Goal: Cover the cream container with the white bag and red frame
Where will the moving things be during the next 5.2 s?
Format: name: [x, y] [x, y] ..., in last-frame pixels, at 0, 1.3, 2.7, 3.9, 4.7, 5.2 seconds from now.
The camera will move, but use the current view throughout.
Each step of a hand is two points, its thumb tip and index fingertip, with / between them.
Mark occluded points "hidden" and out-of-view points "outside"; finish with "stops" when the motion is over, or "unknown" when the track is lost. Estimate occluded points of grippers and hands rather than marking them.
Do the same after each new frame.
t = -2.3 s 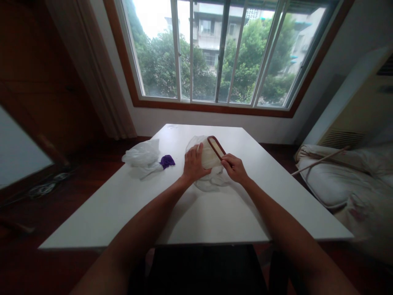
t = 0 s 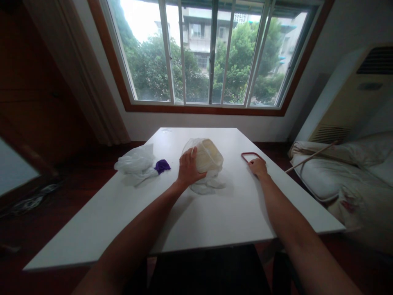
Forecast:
white plastic bag: [205, 169] [205, 167] [201, 155] [200, 154] [202, 143] [209, 141]
left hand: [205, 171]/[196, 147] [195, 180]/[186, 159] [180, 155]/[181, 152] [184, 162]/[184, 162] [192, 131]/[192, 128] [206, 128]/[207, 123]
right hand: [248, 163]/[248, 164] [220, 168]/[221, 160] [225, 163]/[230, 150] [227, 163]/[231, 152] [215, 126]/[210, 135] [206, 134]/[210, 128]

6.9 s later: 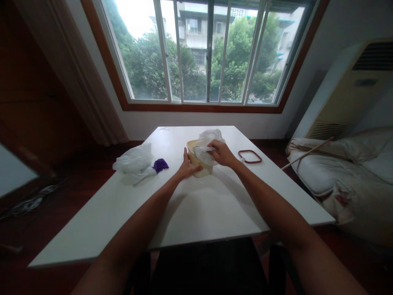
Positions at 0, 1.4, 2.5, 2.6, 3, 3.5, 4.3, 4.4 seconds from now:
cream plastic container: [198, 160] [199, 154] [204, 157] [204, 157] [205, 157] [198, 154] [207, 161] [207, 162]
white plastic bag: [208, 147] [215, 148] [224, 159] [226, 160] [223, 167] [215, 156] [215, 161] [215, 162]
left hand: [203, 168]/[184, 147] [203, 169]/[185, 144] [204, 174]/[191, 147] [204, 173]/[191, 147] [204, 174]/[192, 148] [202, 171]/[186, 146] [202, 173]/[198, 150] [201, 172]/[197, 150]
right hand: [211, 152]/[207, 150] [234, 156]/[230, 145] [227, 137]/[226, 138] [231, 146]/[230, 145] [211, 155]/[212, 135] [224, 163]/[225, 163] [211, 179]/[213, 148] [211, 179]/[215, 149]

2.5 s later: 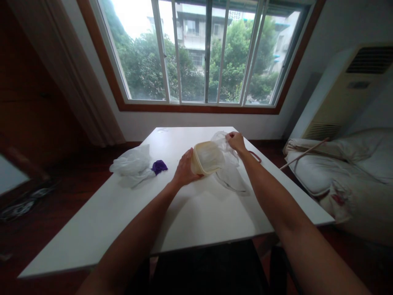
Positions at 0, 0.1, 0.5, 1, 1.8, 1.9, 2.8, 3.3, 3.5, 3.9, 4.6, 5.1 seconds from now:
cream plastic container: [204, 159] [205, 158] [205, 159] [198, 155] [207, 162] [207, 163] [188, 149] [175, 147] stops
white plastic bag: [223, 160] [225, 161] [223, 168] [214, 157] [216, 162] [215, 163] [232, 157] [216, 158] [215, 160] [212, 168] [206, 165] [208, 162]
left hand: [204, 175]/[191, 149] [204, 175]/[191, 149] [204, 176]/[192, 149] [202, 172]/[186, 147] [202, 174]/[198, 151] [201, 174]/[197, 151] [193, 162]/[173, 144] [185, 152]/[161, 144] [188, 155]/[174, 147] [209, 178]/[203, 161] [183, 167]/[188, 164] [209, 175]/[203, 162]
right hand: [227, 138]/[226, 139] [231, 147]/[230, 146] [212, 156]/[212, 136] [224, 164]/[225, 164] [212, 181]/[214, 149] [212, 180]/[215, 150] [241, 149]/[235, 147] [213, 166]/[212, 161] [210, 166]/[210, 155] [207, 174]/[205, 155] [221, 165]/[219, 159] [220, 165]/[216, 158]

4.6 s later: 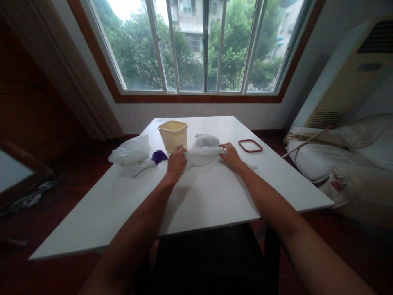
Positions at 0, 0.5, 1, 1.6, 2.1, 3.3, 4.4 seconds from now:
left hand: [182, 154]/[188, 152] [208, 162]/[202, 149] [185, 161]/[187, 157] [201, 159]/[202, 148] [203, 163]/[198, 157] [202, 152]/[202, 146] [195, 161]/[201, 157]
right hand: [221, 153]/[218, 147] [220, 152]/[215, 146] [232, 151]/[228, 150] [223, 148]/[229, 143] [204, 167]/[206, 153] [196, 167]/[198, 163] [207, 162]/[203, 152]

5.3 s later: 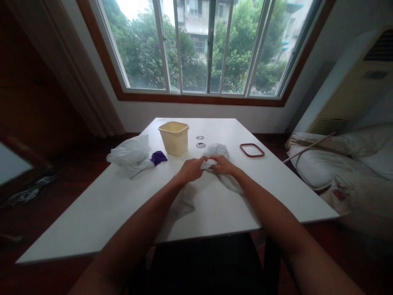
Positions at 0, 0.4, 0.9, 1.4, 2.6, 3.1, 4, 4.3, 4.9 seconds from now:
white plastic bag: [214, 159] [213, 159] [213, 157] [209, 156] [202, 154] [206, 154] [207, 156] [207, 155] [203, 158]
left hand: [202, 168]/[206, 161] [203, 169]/[207, 158] [205, 165]/[207, 161] [209, 165]/[206, 171] [199, 156]/[201, 162] [202, 161]/[202, 162] [191, 157]/[189, 162] [188, 162]/[186, 163] [193, 155]/[193, 154]
right hand: [209, 167]/[206, 164] [211, 161]/[211, 164] [210, 159]/[211, 162] [211, 164]/[208, 156] [208, 162]/[205, 163] [215, 146]/[219, 150] [230, 145]/[235, 149] [228, 144]/[233, 149] [208, 156]/[209, 149]

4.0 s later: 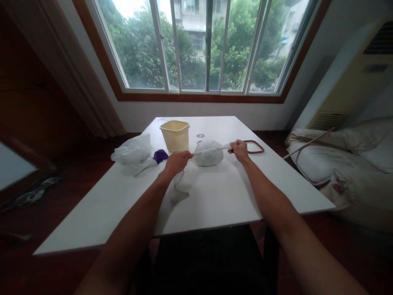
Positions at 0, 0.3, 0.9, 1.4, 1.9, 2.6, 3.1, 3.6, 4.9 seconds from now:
white plastic bag: [208, 153] [208, 153] [204, 155] [209, 157] [207, 158] [205, 154] [205, 154] [205, 156] [226, 134]
left hand: [192, 155]/[190, 159] [190, 159]/[187, 161] [194, 152]/[194, 152] [204, 154]/[206, 155] [202, 162]/[207, 152] [201, 159]/[202, 162] [206, 158]/[205, 161] [197, 159]/[202, 154] [207, 169]/[204, 155]
right hand: [230, 142]/[235, 146] [228, 141]/[233, 146] [209, 153]/[210, 147] [209, 158]/[205, 156] [210, 160]/[203, 162] [207, 161]/[204, 156] [213, 156]/[206, 154] [206, 162]/[203, 150] [237, 135]/[232, 131]

